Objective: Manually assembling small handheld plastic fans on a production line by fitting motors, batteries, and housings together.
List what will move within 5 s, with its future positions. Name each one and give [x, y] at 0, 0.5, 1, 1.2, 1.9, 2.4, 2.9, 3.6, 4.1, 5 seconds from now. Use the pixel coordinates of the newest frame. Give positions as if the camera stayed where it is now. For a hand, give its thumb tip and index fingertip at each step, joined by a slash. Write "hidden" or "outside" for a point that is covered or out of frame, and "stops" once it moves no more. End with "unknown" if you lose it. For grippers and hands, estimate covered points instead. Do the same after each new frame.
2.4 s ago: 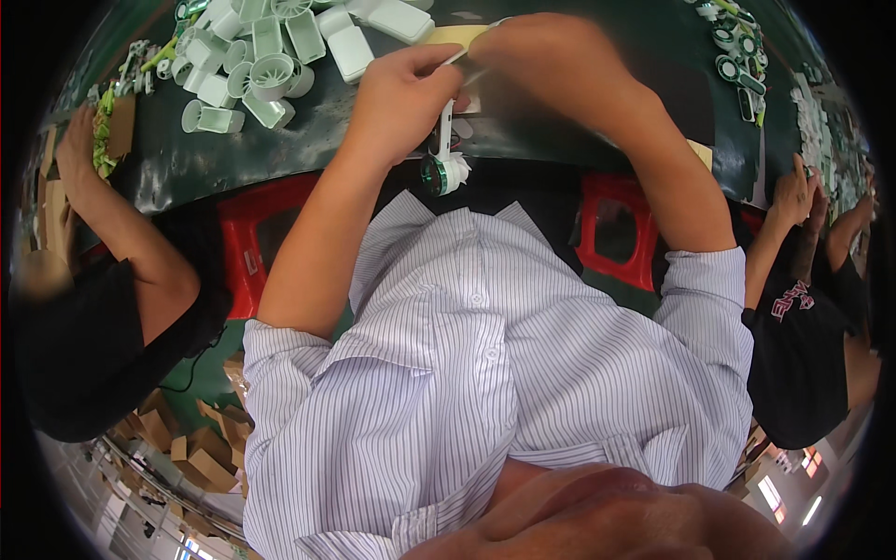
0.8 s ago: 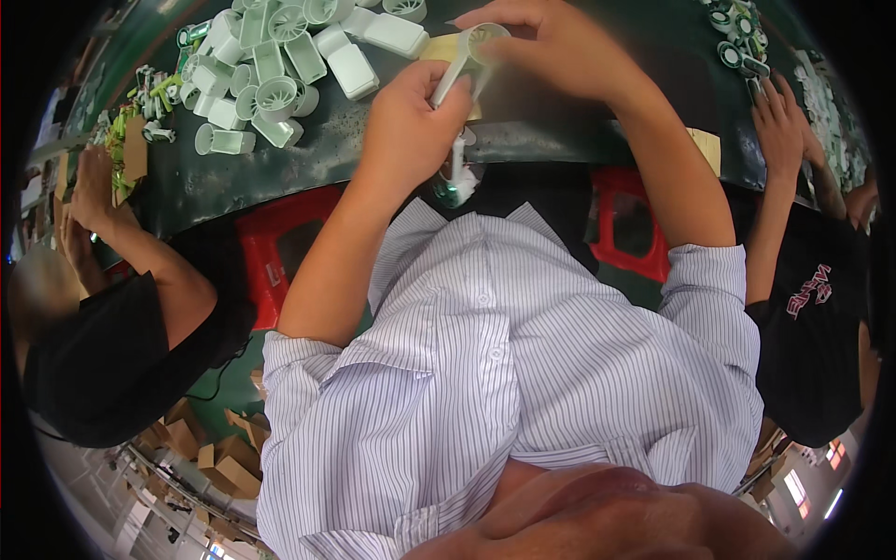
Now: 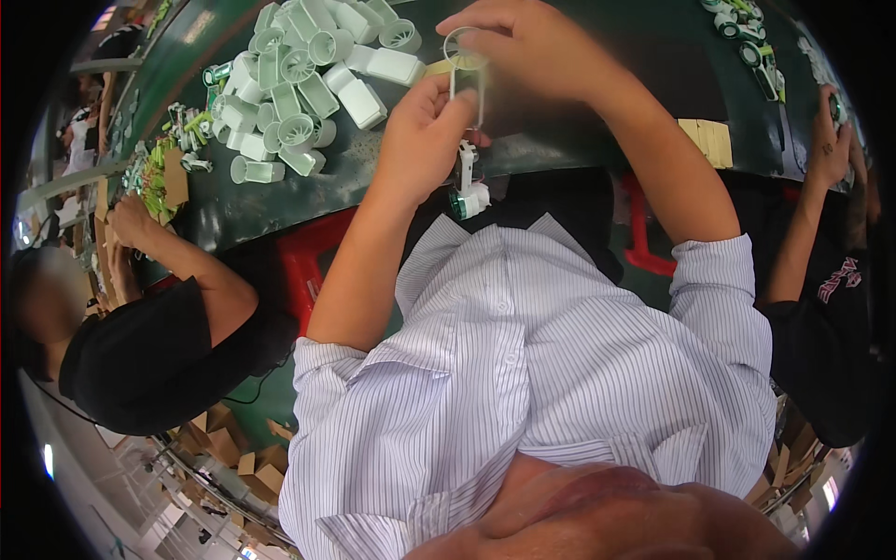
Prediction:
mint green fan housing: [466, 73] [399, 53] [400, 46] [401, 43] [403, 52] [417, 61] [440, 59] [463, 57] [424, 60] [437, 77]
fan motor assembly with battery: [468, 182] [467, 95] [463, 76] [464, 76] [537, 72] [536, 65] [515, 58] [482, 55] [423, 63] [425, 99]
left hand: [473, 92]/[482, 81] [366, 67]/[421, 34] [359, 62]/[410, 27] [357, 61]/[408, 32] [385, 70]/[411, 37] [417, 84]/[429, 48] [434, 87]/[439, 58] [446, 88]/[446, 62] [447, 57]/[410, 27] [444, 121]/[399, 44]
right hand: [470, 38]/[452, 29] [558, 93]/[517, 161] [488, 79]/[447, 101] [488, 77]/[448, 94] [496, 104]/[496, 57] [497, 101]/[497, 62] [493, 100]/[490, 58] [484, 99]/[494, 76] [463, 99]/[471, 68] [501, 83]/[468, 36]

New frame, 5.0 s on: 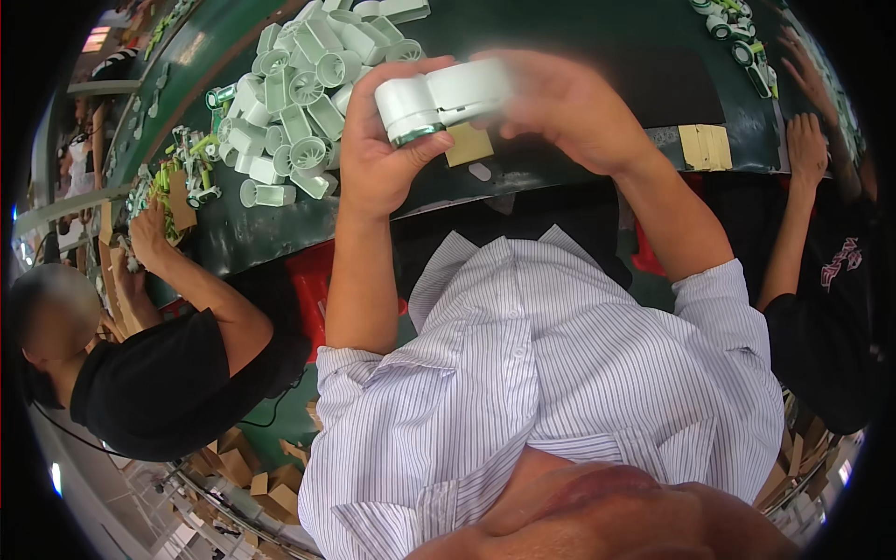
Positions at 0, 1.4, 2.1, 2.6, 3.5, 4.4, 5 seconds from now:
mint green fan housing: [441, 94] [529, 77] hidden outside outside stops
fan motor assembly with battery: [441, 120] [536, 62] hidden hidden hidden hidden hidden
fan motor assembly with battery: hidden hidden hidden hidden hidden outside [520, 2]
left hand: [461, 143]/[414, 66] [357, 28]/[432, 52] [450, 100]/[466, 89] [520, 155]/[513, 134] [502, 171]/[498, 139] [509, 144]/[508, 124] [513, 89]/[498, 70]
right hand: [514, 103]/[478, 56] [570, 75]/[509, 99] unknown

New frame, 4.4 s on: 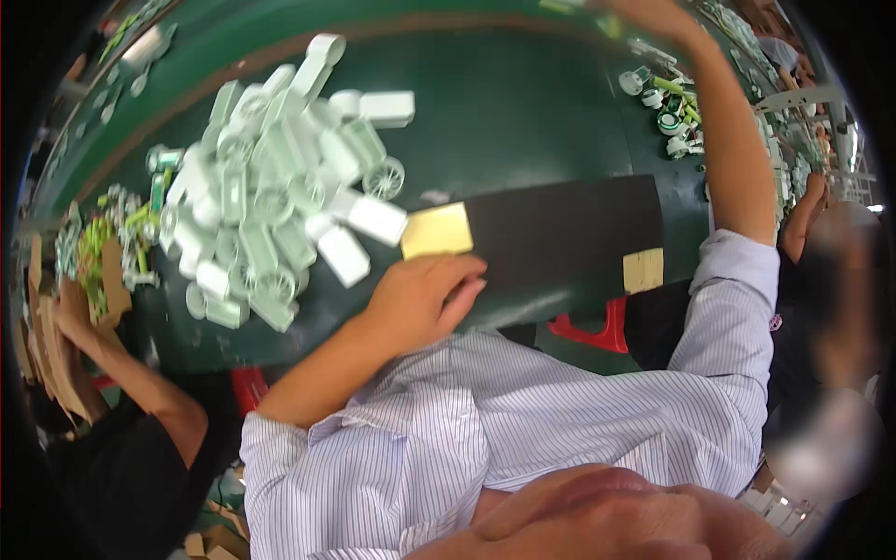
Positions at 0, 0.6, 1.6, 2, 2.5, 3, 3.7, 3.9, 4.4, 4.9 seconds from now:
mint green fan housing: [370, 216] [370, 216] [370, 216] [395, 209] [478, 227] [457, 194] [486, 239] [479, 217] [471, 199] [459, 184]
fan motor assembly with battery: [605, 28] [521, 150] [528, 299] [557, 261] [487, 278] [500, 263] [534, 281] [541, 272] hidden hidden
fan motor assembly with battery: hidden [479, 139] [539, 100] stops
left hand: [477, 287]/[478, 268] [497, 248]/[480, 216] [491, 254]/[495, 196] [375, 219]/[401, 188] [456, 264]/[480, 240] [470, 218]/[452, 182] [464, 233]/[501, 217] [463, 226]/[467, 195] [500, 216]/[485, 171] [468, 192]/[482, 182]
right hand: [598, 3]/[597, 6] [534, 107]/[516, 120] [528, 234]/[488, 203] [562, 202]/[537, 183] [535, 194]/[505, 200] [516, 207]/[494, 197] [541, 239]/[518, 226] [546, 237]/[529, 216] [507, 233]/[518, 218] [511, 251]/[518, 230]

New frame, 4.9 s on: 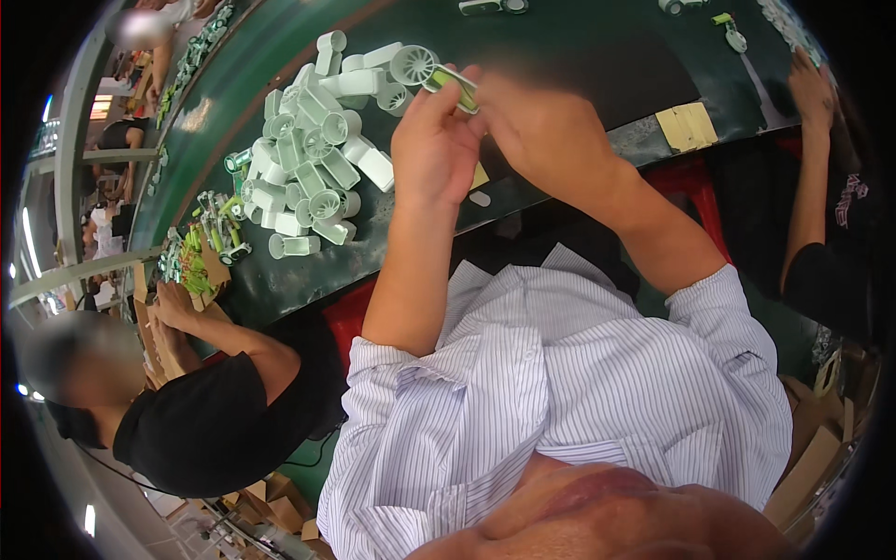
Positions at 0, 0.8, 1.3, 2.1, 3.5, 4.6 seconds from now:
mint green fan housing: [433, 77] [469, 64] [413, 77] [439, 124] [453, 135] [451, 135]
fan motor assembly with battery: hidden [519, 144] [472, 150] [475, 220] [487, 226] [488, 222]
left hand: [439, 79]/[457, 71] [491, 87]/[488, 58] [429, 109]/[434, 85] [445, 155]/[451, 140] [461, 160]/[456, 145] [455, 162]/[454, 144]
right hand: [494, 110]/[491, 90] [485, 74]/[468, 30] [460, 60]/outside [502, 149]/[481, 137] [475, 130]/[464, 122] [454, 120]/[449, 87]

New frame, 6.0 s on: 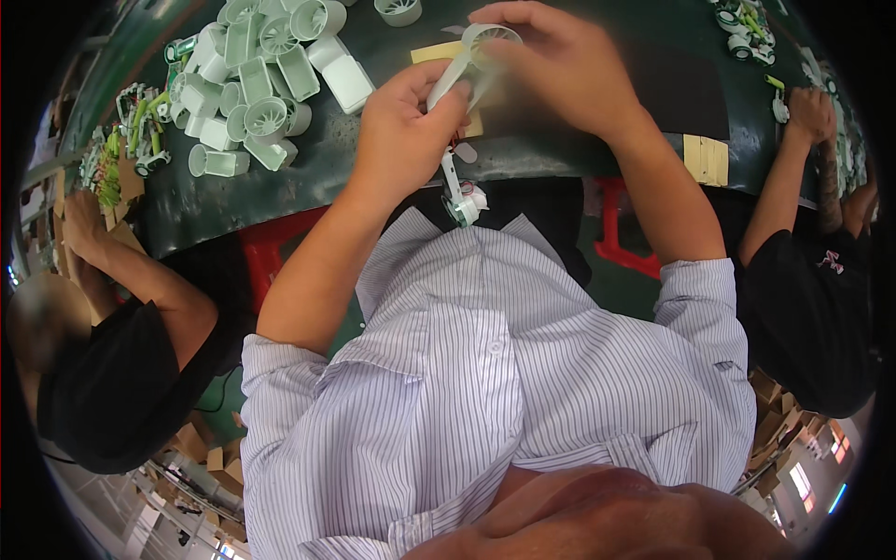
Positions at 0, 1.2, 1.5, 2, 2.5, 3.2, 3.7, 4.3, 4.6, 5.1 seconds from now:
mint green fan housing: [470, 64] outside outside [404, 15] [414, 34] [420, 47] [451, 63] [468, 100] [431, 80] [414, 69]
fan motor assembly with battery: [461, 190] [448, 90] [471, 56] [526, 30] [547, 19] [525, 12] [542, 8] [483, 22] [514, 17] [537, 61]
left hand: [465, 85]/[468, 74] [352, 16]/outside [350, 26]/outside [379, 39]/[429, 8] [384, 41]/[431, 18] [397, 58]/[451, 28] [458, 102]/[467, 38] [464, 134]/[491, 73] [444, 117]/[448, 45] [422, 97]/[426, 54]
right hand: [494, 43]/[484, 20] [478, 88]/[408, 120] [501, 64]/[458, 60] [523, 43]/[497, 28] [522, 40]/[481, 13] [510, 41]/[483, 28] [530, 42]/[497, 49] [527, 67]/[496, 67] [536, 64]/[500, 49] [504, 110]/[506, 53]

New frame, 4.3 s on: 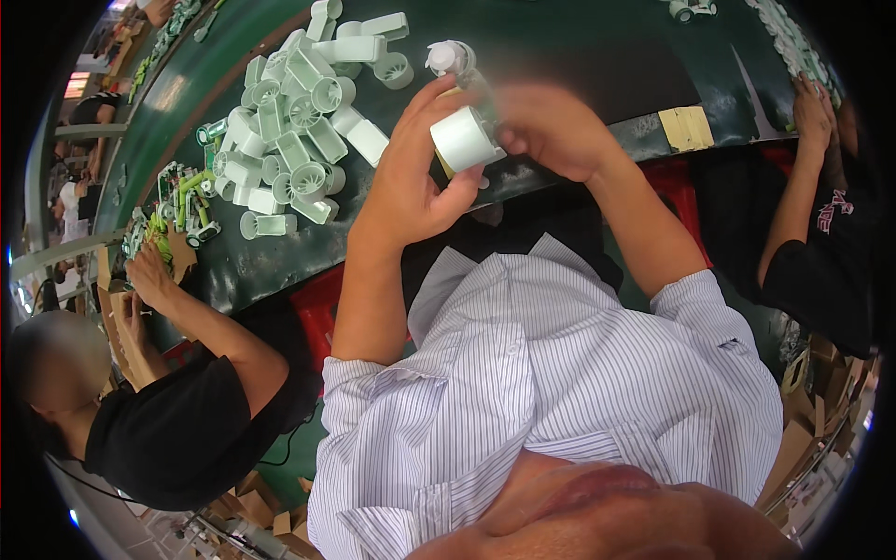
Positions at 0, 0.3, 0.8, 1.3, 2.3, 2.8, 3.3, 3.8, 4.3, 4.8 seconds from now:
mint green fan housing: [466, 137] [434, 128] [419, 123] [421, 119] [418, 121] [445, 131] [448, 135] [511, 72] hidden outside
fan motor assembly with battery: [461, 73] [481, 62] [509, 92] [481, 92] [436, 131] [448, 158] [448, 134] [515, 69] hidden hidden
left hand: [471, 166]/[476, 111] [451, 155]/[439, 98] [431, 144]/[425, 109] [434, 141]/[428, 112] [422, 143]/[385, 77] [456, 175]/[424, 112] [421, 113]/[437, 119] [370, 55]/[437, 92] [454, 85]/[472, 107] [466, 129]/[472, 127]
right hand: [505, 99]/[482, 107] [509, 95]/[479, 91] [496, 138]/[485, 93] [492, 138]/[487, 95] [490, 126]/[471, 78] [499, 147]/[466, 90] [496, 138]/[475, 115] [532, 108]/[500, 97] unknown

